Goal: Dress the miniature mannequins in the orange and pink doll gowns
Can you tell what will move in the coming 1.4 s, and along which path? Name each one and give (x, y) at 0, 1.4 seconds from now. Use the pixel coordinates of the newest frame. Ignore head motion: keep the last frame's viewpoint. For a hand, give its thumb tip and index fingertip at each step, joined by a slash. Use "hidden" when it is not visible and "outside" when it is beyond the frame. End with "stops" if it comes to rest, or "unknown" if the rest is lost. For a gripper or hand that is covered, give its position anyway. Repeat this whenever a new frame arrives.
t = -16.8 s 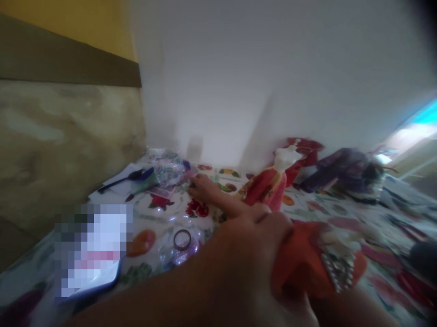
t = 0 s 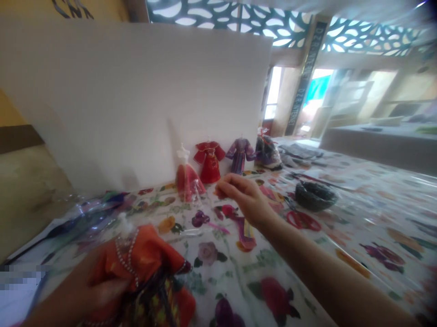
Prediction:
miniature mannequin in orange gown with pearl necklace: (145, 271) (157, 264)
left hand: (132, 276)/(136, 261) (149, 266)/(155, 253)
right hand: (217, 185)/(218, 195) (210, 196)/(208, 191)

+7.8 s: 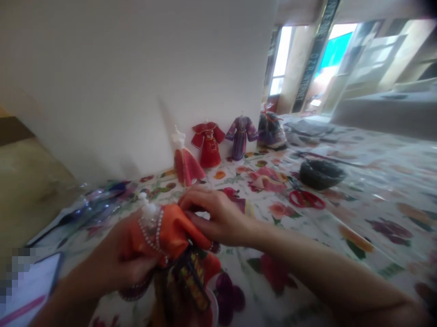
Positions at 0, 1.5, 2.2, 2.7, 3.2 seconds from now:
miniature mannequin in orange gown with pearl necklace: (168, 247) (180, 277) (185, 275) (182, 268) hidden
left hand: (163, 254)/(166, 241) (175, 316)/(182, 239) outside/(186, 254) (176, 309)/(177, 262) unknown
right hand: (186, 214)/(183, 220) (200, 221)/(193, 226) (190, 227)/(194, 229) (192, 230)/(188, 235) (193, 206)/(195, 208)

